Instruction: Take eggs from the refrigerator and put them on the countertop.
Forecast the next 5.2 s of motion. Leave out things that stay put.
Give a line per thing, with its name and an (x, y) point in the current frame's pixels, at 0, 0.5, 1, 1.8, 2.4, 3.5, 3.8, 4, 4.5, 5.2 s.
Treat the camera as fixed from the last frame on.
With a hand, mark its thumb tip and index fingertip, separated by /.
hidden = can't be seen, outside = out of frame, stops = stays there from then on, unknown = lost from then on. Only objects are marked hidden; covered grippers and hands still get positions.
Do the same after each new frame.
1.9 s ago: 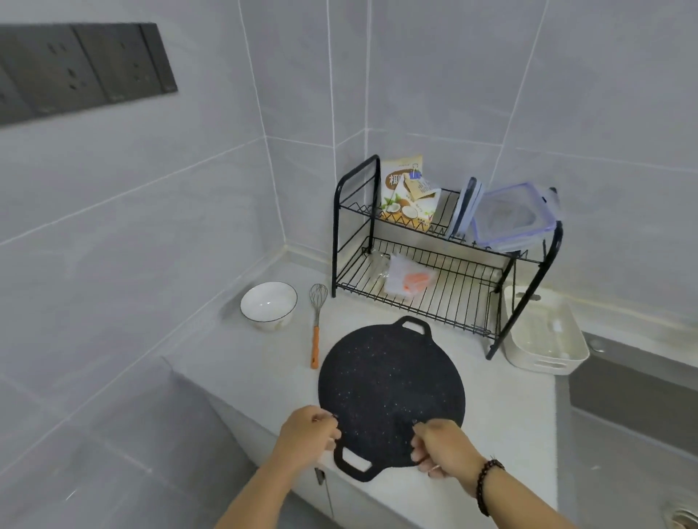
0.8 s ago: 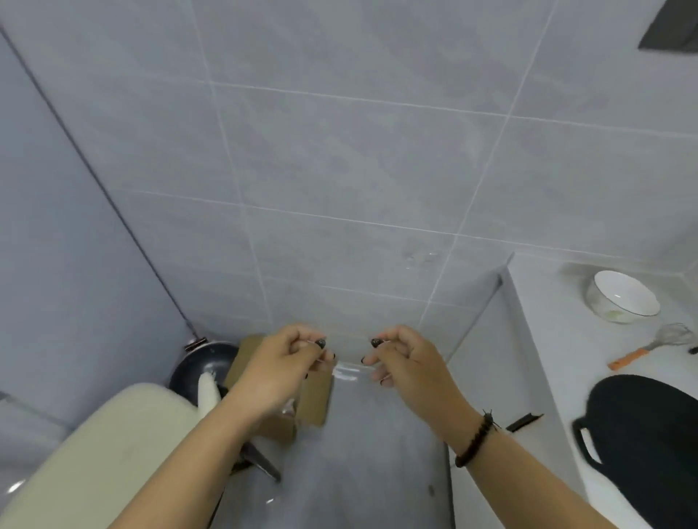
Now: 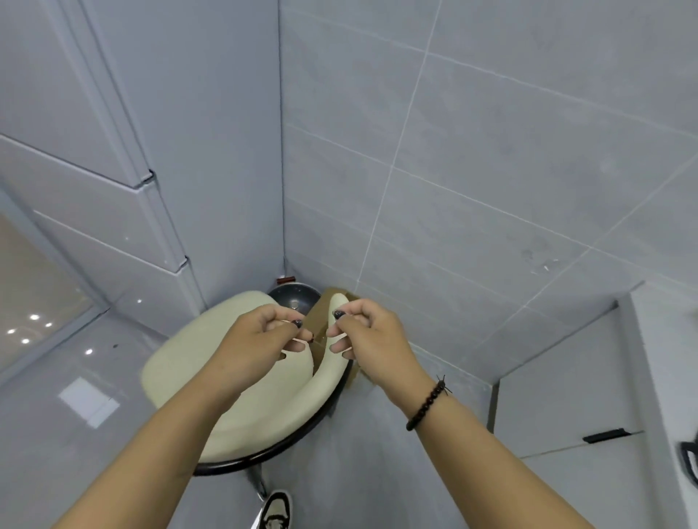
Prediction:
white refrigerator door: (57, 82) (57, 82) (57, 82) (57, 82) (57, 82) outside outside outside outside outside
left hand: (293, 325)/(304, 322) (183, 366)/(196, 360) outside outside outside outside outside outside outside outside
right hand: (341, 318)/(333, 315) (241, 357)/(231, 356) outside (5, 167)/outside outside outside outside outside outside unknown

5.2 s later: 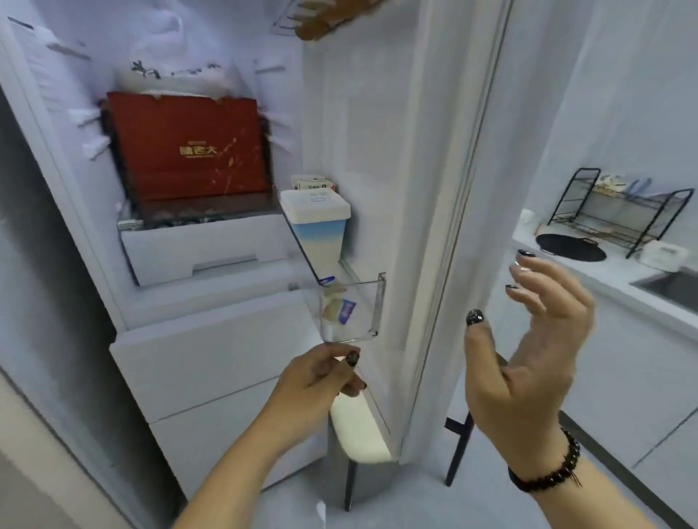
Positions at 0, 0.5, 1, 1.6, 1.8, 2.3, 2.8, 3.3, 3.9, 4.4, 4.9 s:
white refrigerator door: (420, 185) (446, 140) (440, 126) (447, 99) stops
brown egg: (354, 4) (354, 4) (354, 4) (354, 4) (354, 4) (354, 4) outside outside outside hidden hidden
brown egg: (336, 14) (336, 14) (336, 14) (336, 14) (336, 14) (336, 14) outside outside outside hidden hidden
left hand: (348, 366)/(359, 361) (364, 335)/(372, 327) (347, 272)/(363, 273) outside outside outside (419, 17)/(421, 27) (428, 11)/(417, 22) outside outside outside
right hand: (481, 313)/(508, 272) (409, 292)/(411, 256) (457, 263)/(453, 249) outside outside outside (456, 9)/(458, 11) outside outside outside outside

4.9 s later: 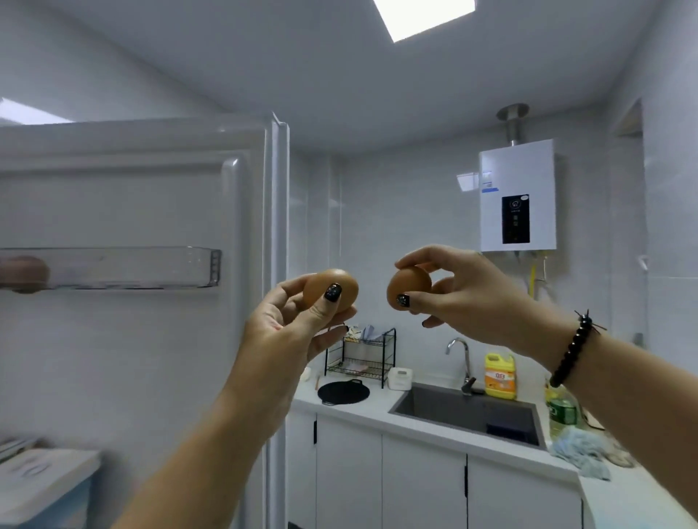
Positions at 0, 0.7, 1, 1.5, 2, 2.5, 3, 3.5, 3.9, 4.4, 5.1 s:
brown egg: (409, 289) (428, 347) (404, 343) (404, 358) (431, 349) (410, 343) (389, 347) (393, 359) (389, 370) (386, 378) (387, 380)
brown egg: (330, 290) (381, 356) (364, 363) (365, 376) (398, 357) (371, 352) (363, 354) (370, 356) (372, 366) (376, 381) (379, 383)
left hand: (335, 302)/(329, 278) (383, 358)/(381, 348) (366, 362)/(363, 358) (365, 374)/(360, 374) (399, 356)/(393, 356) (372, 351)/(367, 353) (365, 354)/(362, 354) (372, 357)/(369, 356) (375, 369)/(372, 367) (379, 383)/(377, 381) (382, 387)/(381, 383)
right hand: (404, 298)/(395, 267) (425, 353)/(421, 335) (402, 349)/(400, 333) (403, 363)/(400, 349) (428, 353)/(425, 343) (409, 347)/(407, 339) (389, 353)/(387, 345) (392, 364)/(391, 359) (388, 375)/(387, 372) (386, 384)/(386, 381) (387, 389)/(386, 383)

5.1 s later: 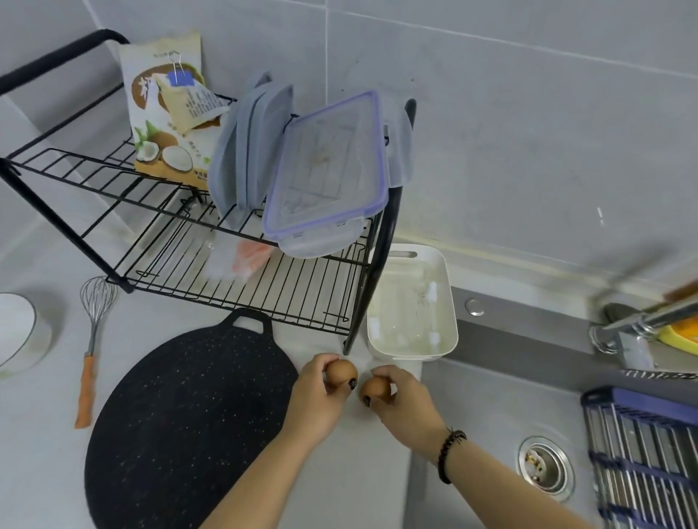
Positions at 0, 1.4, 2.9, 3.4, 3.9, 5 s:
brown egg: (376, 388) (386, 399) stops
left hand: (349, 382)/(342, 358) outside/(238, 527) unknown
right hand: (373, 399)/(367, 382) (350, 489)/(344, 449) unknown

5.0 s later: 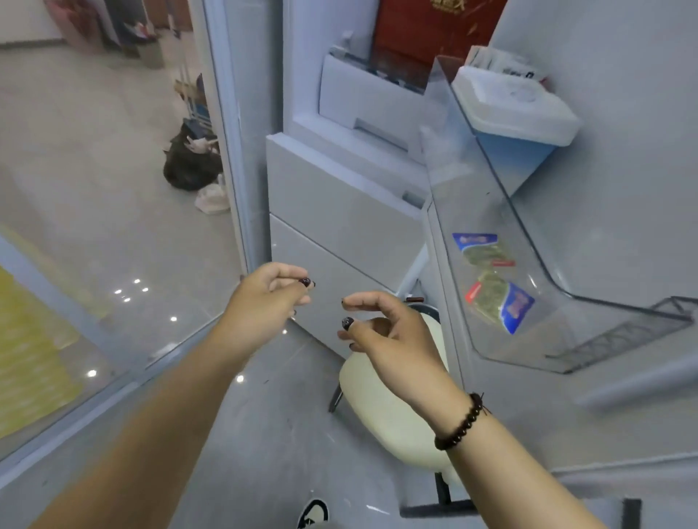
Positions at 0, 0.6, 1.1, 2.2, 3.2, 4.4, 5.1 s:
left hand: (303, 285)/(309, 276) (373, 215)/(388, 211) (405, 188)/(423, 182) outside outside unknown
right hand: (347, 327)/(339, 304) (378, 286)/(382, 268) (397, 292)/(399, 253) outside outside unknown

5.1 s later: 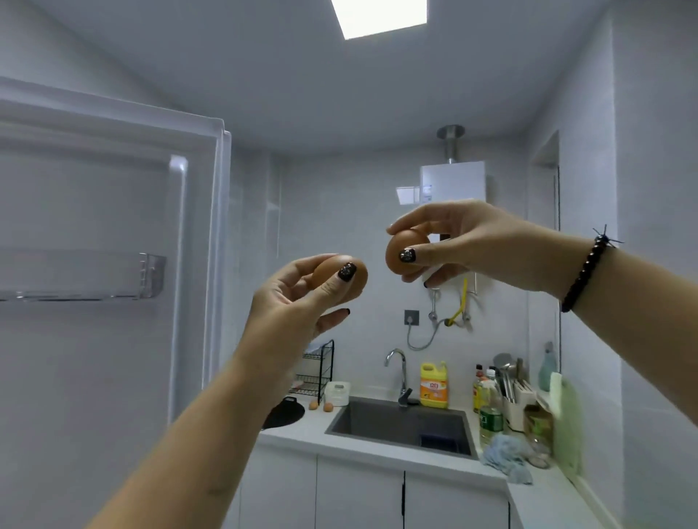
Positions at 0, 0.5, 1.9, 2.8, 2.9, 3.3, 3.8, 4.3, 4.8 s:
brown egg: (407, 252) (470, 333) (361, 366) (328, 384) (325, 389) (322, 397) (325, 410) stops
brown egg: (339, 278) (416, 345) (332, 358) (303, 371) (302, 377) (305, 399) (311, 407) stops
left hand: (350, 280)/(340, 260) (412, 339)/(422, 338) (332, 354)/(333, 358) (305, 370)/(305, 372) (306, 376)/(305, 378) (309, 401)/(308, 398) (314, 410)/(315, 405) stops
right hand: (408, 257)/(391, 236) (477, 331)/(461, 316) (359, 358)/(358, 356) (325, 376)/(326, 376) (321, 381)/(324, 382) (320, 393)/(321, 393) (321, 403)/(327, 403) stops

